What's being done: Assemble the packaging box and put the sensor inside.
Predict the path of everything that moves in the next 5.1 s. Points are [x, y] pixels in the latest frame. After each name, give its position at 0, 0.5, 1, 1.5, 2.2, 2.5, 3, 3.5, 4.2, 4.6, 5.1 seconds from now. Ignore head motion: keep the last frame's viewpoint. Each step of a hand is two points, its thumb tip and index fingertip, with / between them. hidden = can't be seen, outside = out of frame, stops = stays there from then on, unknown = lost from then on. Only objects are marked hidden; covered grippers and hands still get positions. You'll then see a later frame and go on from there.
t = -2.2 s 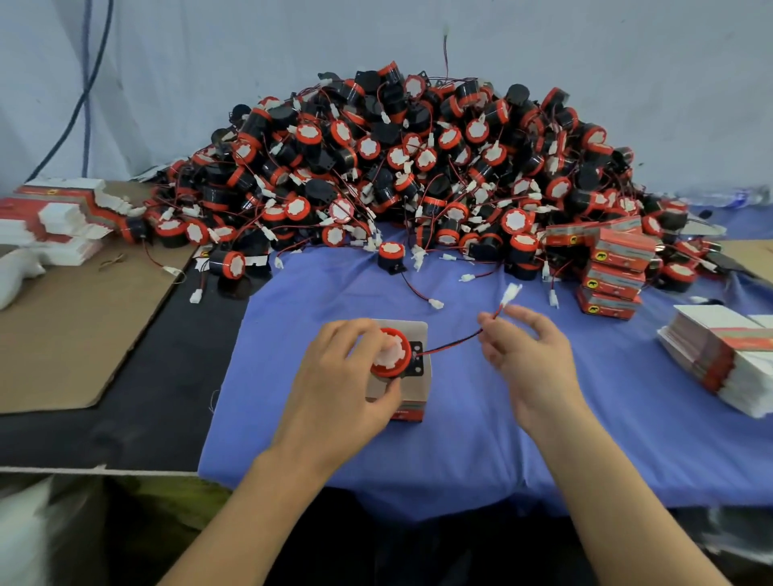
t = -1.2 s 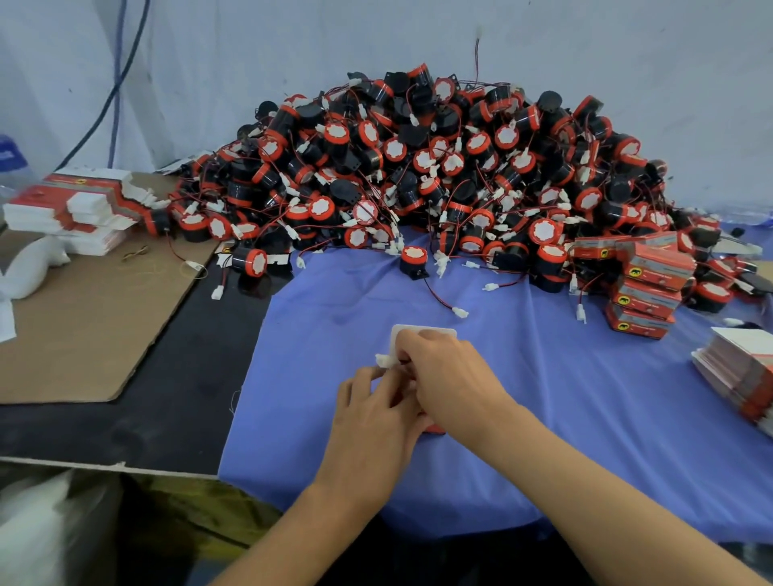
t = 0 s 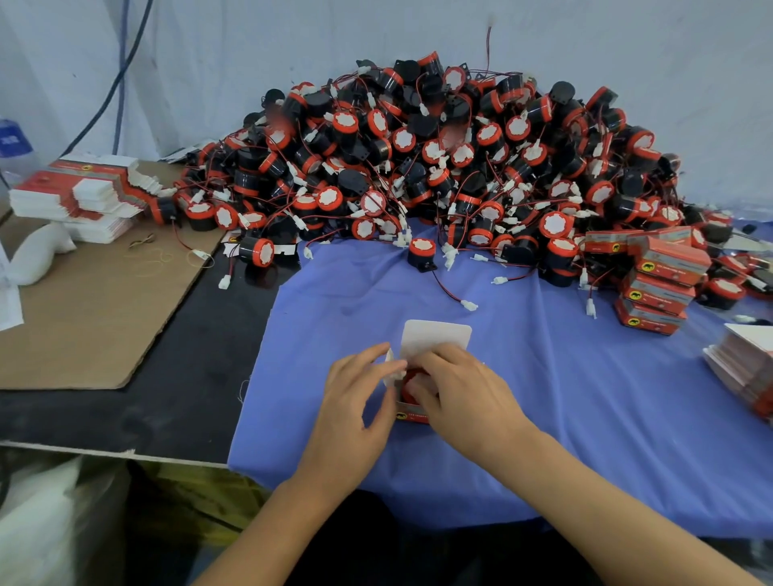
red and black wired sensor: [411, 388] [410, 388] [424, 389] [429, 388] [432, 384] hidden hidden hidden hidden hidden hidden
left hand: [389, 390]/[401, 364] [399, 385]/[398, 376] [401, 378]/[401, 365] [407, 383]/[400, 393] [417, 378]/[406, 380] [410, 380]/[407, 366] [393, 384]/[415, 367] [413, 383]/[417, 354] [406, 387]/[414, 369] [406, 399]/[411, 392] [396, 403]/[415, 395]
right hand: [417, 373]/[409, 367] [413, 381]/[405, 372] [415, 384]/[431, 378] [424, 386]/[450, 355] [434, 380]/[453, 377] [449, 380]/[447, 388] [468, 398]/[449, 374] [450, 403]/[434, 367] [447, 387]/[440, 367] [448, 388]/[439, 374] [455, 413]/[440, 385]

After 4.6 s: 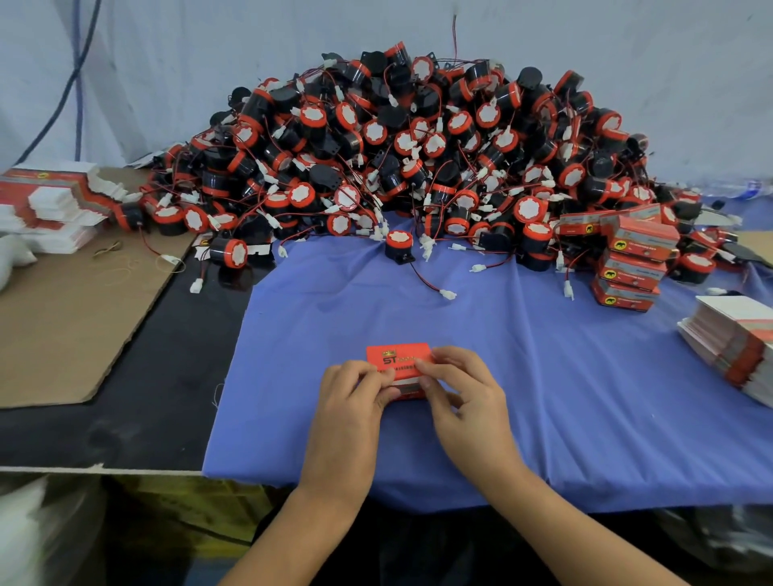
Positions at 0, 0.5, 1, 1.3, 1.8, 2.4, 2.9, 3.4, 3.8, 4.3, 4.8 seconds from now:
red and white packaging box: [400, 369] [400, 365] [410, 364] [482, 336] [589, 305] [570, 270] stops
red and white packaging box: [745, 321] [745, 321] [745, 321] [745, 321] [745, 321] [745, 321] [745, 321] outside outside outside outside
left hand: [386, 391]/[390, 384] [376, 396]/[394, 387] [393, 373]/[370, 362] [456, 346]/[457, 332] [574, 336]/[597, 306] [549, 306]/[556, 263] [612, 305]/[623, 302] outside/[766, 357] [754, 331]/[759, 334] outside [645, 317]/[671, 295]
right hand: [428, 377]/[418, 364] [436, 402]/[419, 375] [439, 404]/[437, 352] [508, 378]/[516, 332] [593, 332]/[594, 310] [560, 302]/[582, 277] [635, 315]/[631, 286] outside outside outside [718, 326]/outside

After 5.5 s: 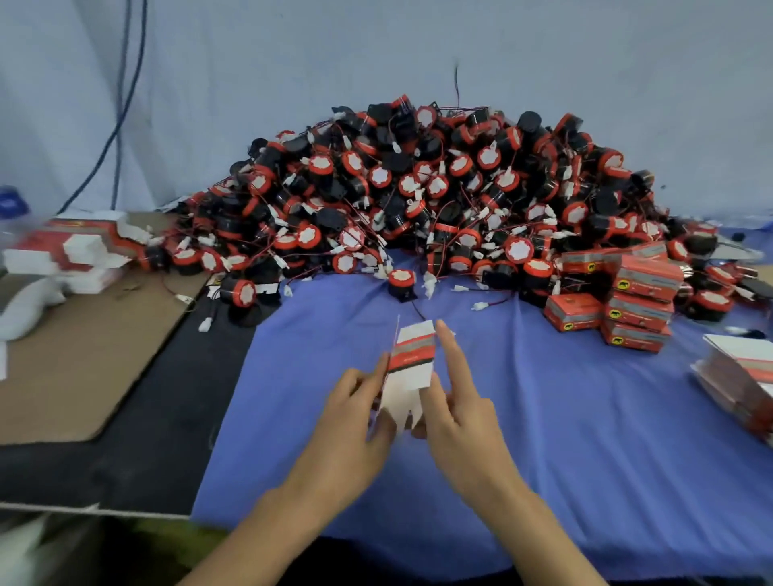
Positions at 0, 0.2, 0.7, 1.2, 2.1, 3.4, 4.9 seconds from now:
red and white packaging box: [411, 365] [399, 378] [397, 397] [394, 406] [383, 400] [394, 410] [425, 414]
left hand: [392, 406]/[402, 348] [401, 427]/[379, 363] [378, 432]/[371, 378] [379, 440]/[376, 387] [361, 409]/[356, 379] [381, 429]/[367, 402] [430, 473]/[407, 407]
right hand: [424, 383]/[437, 324] [430, 389]/[419, 354] [436, 397]/[419, 384] [409, 415]/[413, 390] [416, 415]/[410, 375] [405, 431]/[417, 398] [388, 453]/[484, 348]

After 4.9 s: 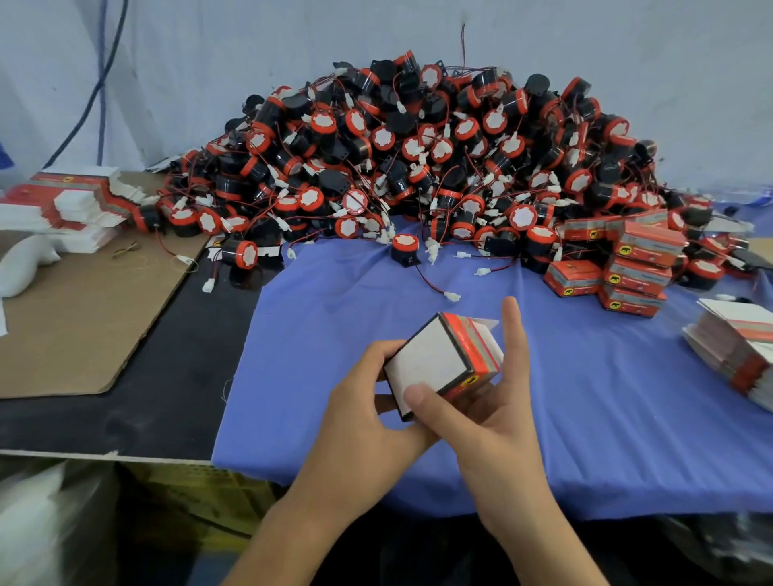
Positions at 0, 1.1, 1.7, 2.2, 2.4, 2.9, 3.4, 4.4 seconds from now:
red and white packaging box: [442, 362] [416, 365] [416, 365] [416, 365] [416, 365] [416, 365] [416, 365] [402, 359]
red and black wired sensor: [405, 249] [405, 249] [403, 238] [391, 242] [373, 250] [388, 259] [413, 352] [392, 360]
left hand: [449, 415]/[426, 355] [394, 410]/[357, 333] [388, 259]/[397, 236] [404, 260]/[391, 242] [390, 264]/[365, 245] [427, 286]/[377, 247] [434, 377]/[407, 342] [376, 357]/[375, 339]
right hand: [411, 395]/[504, 297] [455, 407]/[458, 354] [399, 271]/[402, 245] [415, 264]/[397, 239] [417, 268]/[408, 257] [525, 214]/[533, 194] [444, 294]/[450, 293] [404, 350]/[390, 348]

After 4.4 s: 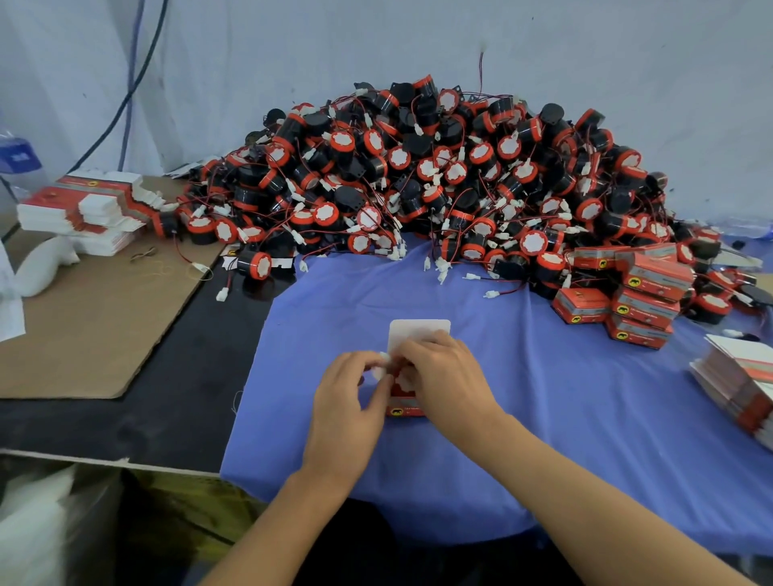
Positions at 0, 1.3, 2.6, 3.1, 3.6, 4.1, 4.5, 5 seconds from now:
red and black wired sensor: [402, 382] [411, 384] [422, 383] hidden hidden hidden hidden hidden
left hand: [386, 378]/[386, 360] [395, 370]/[397, 375] [391, 367]/[403, 362] [393, 379]/[391, 351] [395, 389]/[404, 367] [394, 380]/[405, 362] [392, 387]/[398, 384] [402, 408]/[409, 394]
right hand: [414, 372]/[400, 369] [415, 375]/[411, 372] [450, 369]/[441, 378] [436, 382]/[447, 347] [434, 397]/[428, 363] [434, 385]/[425, 364] [438, 387]/[437, 380] [435, 390]/[432, 397]

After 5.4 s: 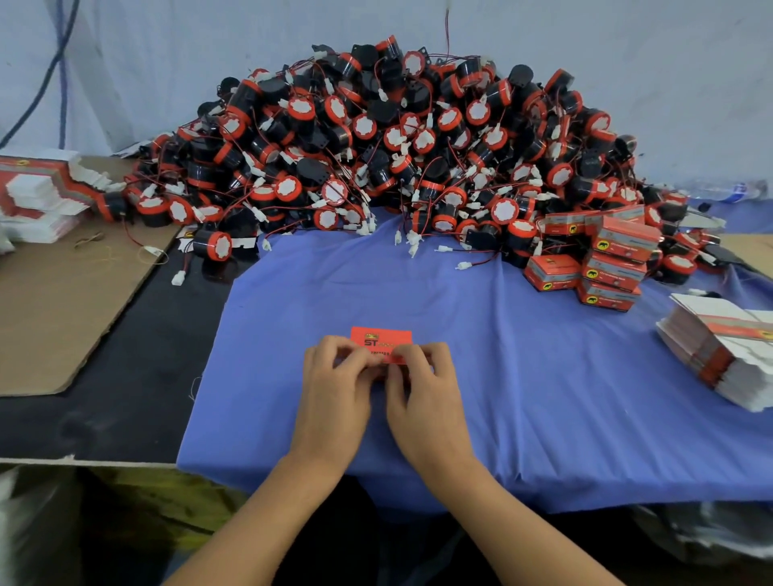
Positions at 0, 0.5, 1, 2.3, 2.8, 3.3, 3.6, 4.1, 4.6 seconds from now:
red and white packaging box: [380, 349] [443, 312] [548, 252] [564, 251] stops
red and white packaging box: [733, 327] [733, 327] [733, 327] [767, 325] [761, 325] [758, 290] [555, 295] [409, 324] [392, 341]
left hand: [373, 370]/[381, 365] [422, 333]/[427, 308] [530, 285]/[539, 259] [750, 336]/[723, 335] [720, 340]/[719, 330] [685, 308]/[692, 294] [507, 325]/[493, 277] [375, 357]/[374, 324] [388, 364]/[354, 293]
right hand: [396, 367]/[392, 361] [461, 348]/[461, 314] [541, 274]/[543, 248] [761, 353]/[766, 337] outside [759, 317]/outside [566, 316]/[593, 295] [431, 320]/[440, 323] [453, 336]/[418, 316]

